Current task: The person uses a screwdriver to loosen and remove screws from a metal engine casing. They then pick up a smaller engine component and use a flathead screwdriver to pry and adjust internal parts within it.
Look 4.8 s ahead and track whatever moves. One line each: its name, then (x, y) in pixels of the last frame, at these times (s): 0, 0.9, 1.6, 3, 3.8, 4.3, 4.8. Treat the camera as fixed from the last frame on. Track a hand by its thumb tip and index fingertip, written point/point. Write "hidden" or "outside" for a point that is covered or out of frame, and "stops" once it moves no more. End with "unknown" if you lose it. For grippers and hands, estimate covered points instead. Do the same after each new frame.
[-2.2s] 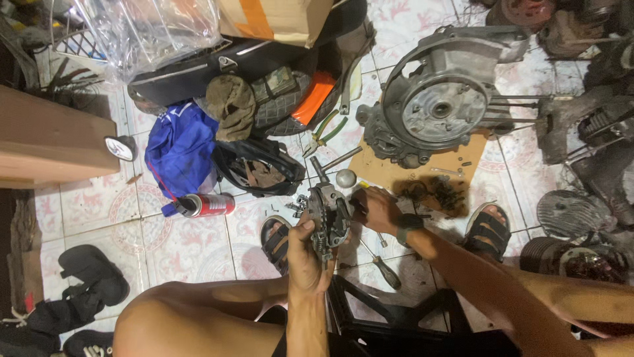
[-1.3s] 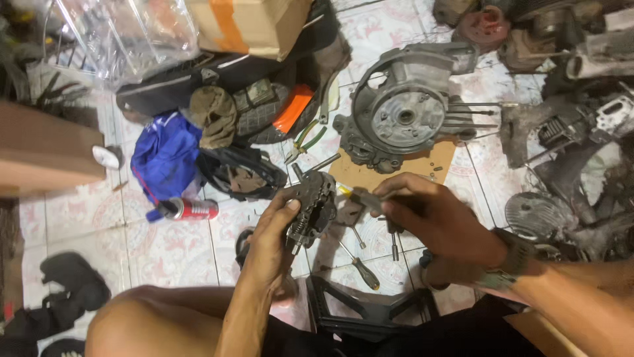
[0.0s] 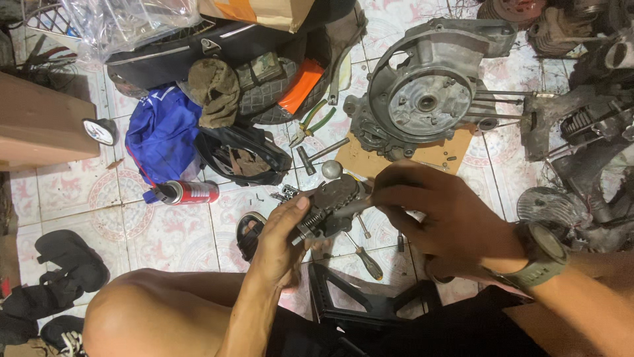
small metal engine component with spring: (330, 206) (325, 205) (319, 198) (315, 208) (314, 213) (320, 218) (318, 220)
flat dark gray abrasive strip: (355, 206) (351, 207) (344, 203) (369, 186) (358, 188) (359, 200) (343, 200)
left hand: (307, 200)/(329, 199) (300, 194)/(325, 198) (295, 190)/(314, 189) (287, 197)/(311, 191) (275, 211)/(317, 174) (265, 219)/(320, 195) (264, 217)/(322, 197)
right hand: (382, 206)/(373, 204) (372, 209)/(363, 208) (360, 209)/(353, 205) (375, 197)/(365, 175) (363, 200)/(362, 177) (367, 206)/(358, 193) (362, 212)/(354, 198)

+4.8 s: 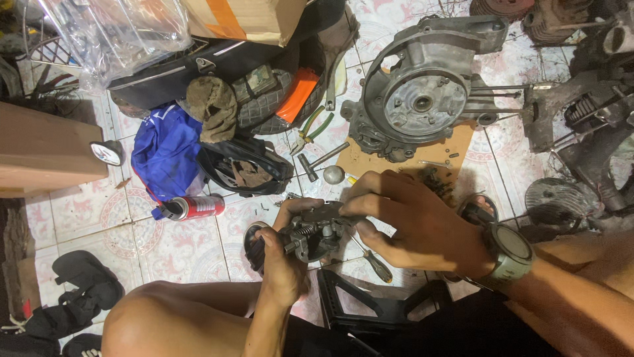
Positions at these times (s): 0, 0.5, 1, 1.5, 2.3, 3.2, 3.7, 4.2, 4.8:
flat dark gray abrasive strip: (337, 212) (329, 212) (331, 213) (335, 212) (355, 209) (332, 210) (334, 210) (347, 201) (329, 216)
left hand: (260, 234)/(319, 208) (268, 229)/(318, 208) (274, 237)/(315, 207) (281, 237)/(315, 207) (274, 231)/(314, 205) (290, 237)/(319, 209) (307, 237)/(324, 213) (254, 243)/(300, 214) (276, 242)/(316, 216)
right hand: (358, 223)/(347, 210) (347, 226)/(338, 212) (346, 226)/(343, 214) (345, 227)/(349, 218) (349, 216)/(347, 205) (347, 228)/(337, 215) (345, 228)/(346, 221) (365, 202)/(363, 202) (341, 234)/(337, 221)

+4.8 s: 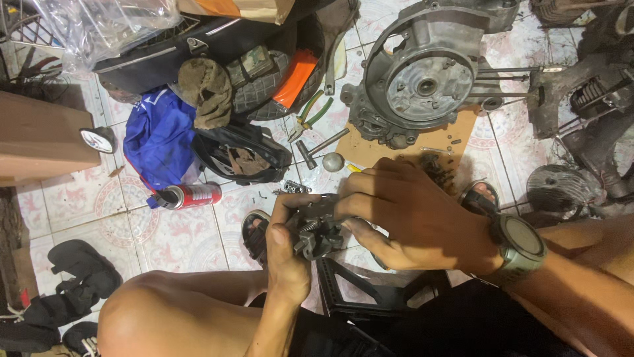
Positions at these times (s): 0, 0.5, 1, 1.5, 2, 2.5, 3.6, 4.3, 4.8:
small metal engine component with spring: (318, 228) (319, 222) (301, 234) (311, 233) (314, 226) (299, 239) (313, 233) (316, 234) (306, 235)
flat dark gray abrasive strip: (331, 206) (346, 199) (340, 221) (324, 212) (342, 207) (336, 229) (331, 221) (334, 219) (337, 219)
left hand: (275, 234)/(317, 206) (301, 219)/(316, 202) (240, 241)/(304, 208) (262, 238)/(311, 208) (310, 225)/(304, 206) (237, 249)/(299, 214) (263, 237)/(309, 211) (268, 238)/(312, 212) (245, 230)/(304, 212)
right hand: (344, 225)/(340, 211) (353, 211)/(349, 197) (349, 225)/(343, 217) (342, 228)/(334, 216) (353, 209)/(360, 218) (341, 234)/(338, 222) (341, 232)/(339, 218) (344, 229)/(344, 217) (345, 226)/(345, 215)

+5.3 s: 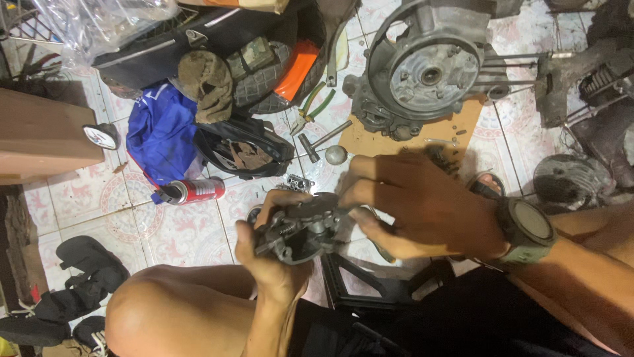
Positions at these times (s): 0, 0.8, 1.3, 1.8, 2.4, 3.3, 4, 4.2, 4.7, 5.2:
small metal engine component with spring: (307, 229) (298, 239) (298, 237) (303, 235) (308, 233) (317, 231) (318, 223) (316, 227) (316, 227) (309, 230)
flat dark gray abrasive strip: (340, 208) (353, 215) (344, 211) (351, 212) (334, 220) (324, 209) (324, 206) (327, 208) (329, 207) (340, 211)
left hand: (234, 228)/(303, 207) (235, 259)/(300, 212) (237, 244)/(301, 210) (239, 236)/(307, 208) (248, 226)/(315, 207) (276, 234)/(317, 208) (289, 233)/(314, 207) (273, 229)/(314, 207) (272, 229)/(314, 206) (248, 224)/(310, 209)
right hand: (352, 209)/(349, 202) (346, 223)/(342, 214) (367, 214)/(332, 212) (362, 226)/(348, 209) (352, 229)/(341, 219) (348, 223)/(337, 217) (339, 222)/(336, 213) (344, 221)/(338, 213) (346, 222)/(341, 211) (354, 216)/(344, 209)

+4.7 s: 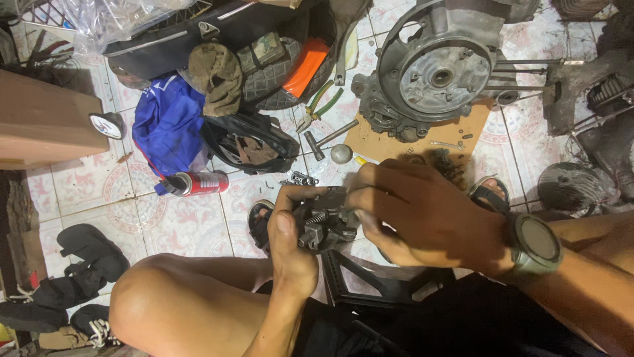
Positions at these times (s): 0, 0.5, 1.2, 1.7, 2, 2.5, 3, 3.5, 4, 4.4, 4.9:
small metal engine component with spring: (325, 219) (317, 223) (313, 224) (310, 227) (309, 227) (308, 230) (316, 217) (317, 210) (311, 201) (316, 198) (317, 197)
flat dark gray abrasive strip: (339, 199) (350, 204) (345, 209) (352, 211) (348, 214) (349, 219) (355, 204) (359, 200) (355, 192) (355, 183) (356, 183)
left hand: (282, 219)/(322, 199) (257, 213)/(318, 202) (256, 222)/(315, 201) (245, 220)/(314, 199) (243, 216)/(318, 201) (242, 221)/(317, 204) (232, 231)/(311, 189) (270, 238)/(312, 175) (289, 233)/(305, 174) (287, 232)/(308, 178) (294, 235)/(308, 178)
right hand: (356, 215)/(352, 203) (365, 209)/(355, 202) (359, 212)/(352, 206) (364, 212)/(357, 207) (360, 214)/(356, 210) (359, 220)/(355, 215) (368, 211)/(362, 205) (365, 211)/(365, 204) (355, 195)/(357, 185) (354, 194)/(353, 171) (349, 192)/(360, 188)

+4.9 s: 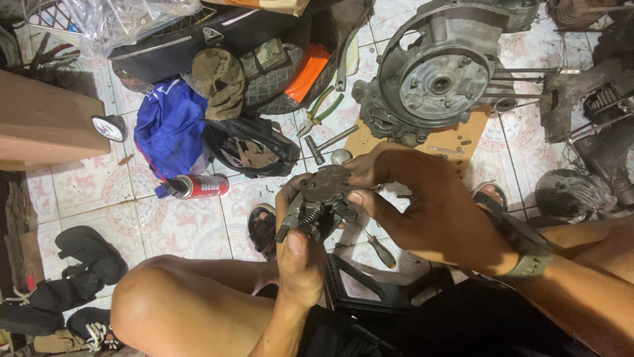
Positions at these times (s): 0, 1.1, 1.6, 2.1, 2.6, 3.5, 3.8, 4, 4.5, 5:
flat dark gray abrasive strip: (359, 187) (360, 186) (335, 165) (332, 161) (342, 170) (353, 192) (333, 239) (334, 251) (336, 249) (334, 294)
left hand: (299, 238)/(311, 182) (270, 224)/(312, 177) (300, 234)/(309, 181) (313, 243)/(302, 177) (333, 243)/(298, 178) (303, 224)/(296, 194) (304, 207)/(271, 170) (300, 216)/(296, 177) (307, 213)/(294, 177) (305, 205)/(295, 171)
right hand: (353, 197)/(363, 193) (364, 186)/(369, 187) (346, 221)/(361, 187) (359, 187)/(352, 174) (353, 187)/(358, 186) (364, 196)/(350, 189) (370, 234)/(347, 211) (369, 255)/(354, 229) (357, 246)/(354, 234) (358, 286)/(343, 268)

